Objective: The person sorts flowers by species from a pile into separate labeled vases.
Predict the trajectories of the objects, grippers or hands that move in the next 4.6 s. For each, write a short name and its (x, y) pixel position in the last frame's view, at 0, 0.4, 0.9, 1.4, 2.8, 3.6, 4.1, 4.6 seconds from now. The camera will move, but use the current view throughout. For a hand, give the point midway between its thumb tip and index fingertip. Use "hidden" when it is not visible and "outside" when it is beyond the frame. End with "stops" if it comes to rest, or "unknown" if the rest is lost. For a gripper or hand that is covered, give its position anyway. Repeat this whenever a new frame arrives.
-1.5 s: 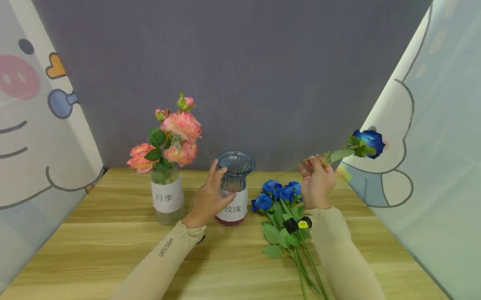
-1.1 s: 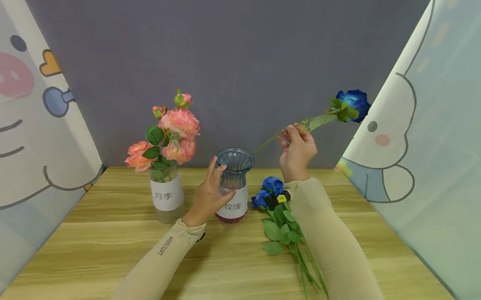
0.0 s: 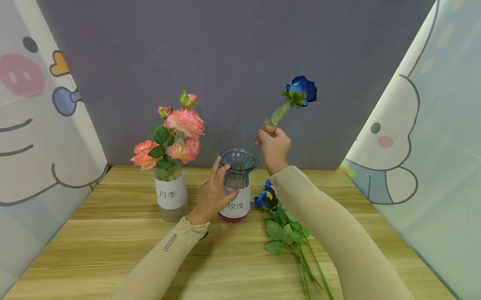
dark blue short-stemmed rose: (300, 92) (288, 95) (273, 99) (260, 109) (235, 157) stops
right hand: (260, 129) (254, 137) (250, 147) (246, 155) (301, 179) (295, 201) (293, 206) (293, 207)

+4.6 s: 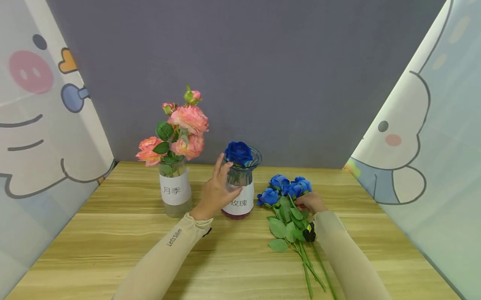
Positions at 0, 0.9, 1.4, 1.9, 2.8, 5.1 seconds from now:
blue long-stemmed rose: (295, 191) (295, 190) (295, 189) (296, 185) (311, 175) hidden
right hand: (297, 206) (303, 207) (304, 206) (308, 202) (315, 192) unknown

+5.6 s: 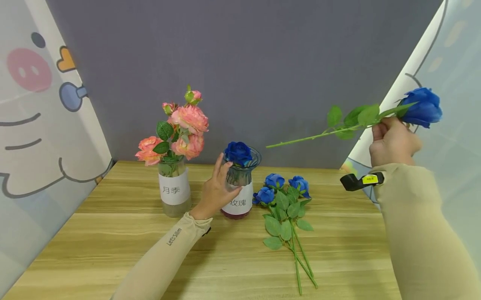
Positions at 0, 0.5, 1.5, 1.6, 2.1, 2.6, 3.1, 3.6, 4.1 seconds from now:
blue long-stemmed rose: hidden (395, 101) (332, 83) (327, 84) (305, 99) (288, 112) (283, 129) (272, 139) (275, 141)

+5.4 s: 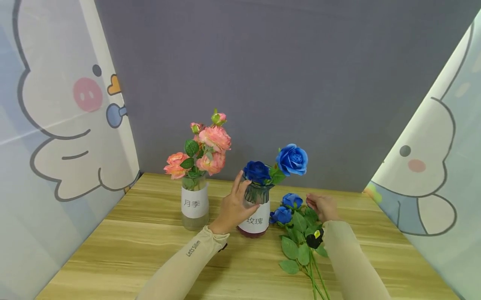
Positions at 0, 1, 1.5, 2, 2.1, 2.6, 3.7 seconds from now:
blue long-stemmed rose: (292, 202) (293, 202) (291, 202) (290, 201) (291, 199) (305, 177) (342, 151)
right hand: (309, 197) (304, 219) (300, 220) (299, 217) (299, 217) (306, 195) (341, 163)

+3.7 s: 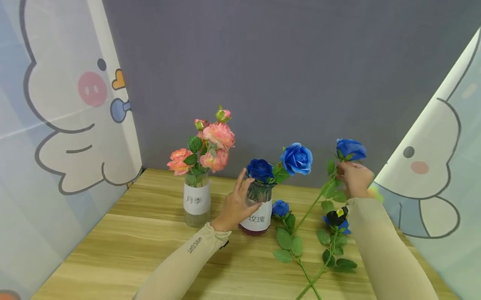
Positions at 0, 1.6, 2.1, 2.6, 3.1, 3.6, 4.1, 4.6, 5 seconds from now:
blue long-stemmed rose: (349, 151) hidden hidden (414, 127) (396, 112) (360, 113) (339, 121) (328, 124) (317, 126)

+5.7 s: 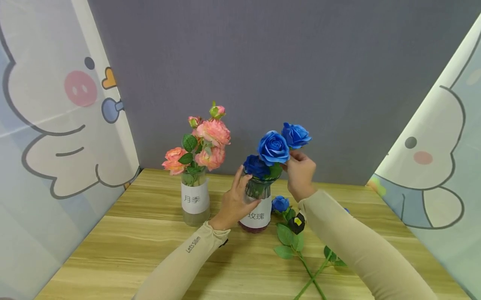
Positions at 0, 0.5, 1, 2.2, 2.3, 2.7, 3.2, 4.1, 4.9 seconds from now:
blue long-stemmed rose: (296, 136) (292, 145) (299, 149) stops
right hand: (285, 153) (284, 164) (288, 168) (286, 216) stops

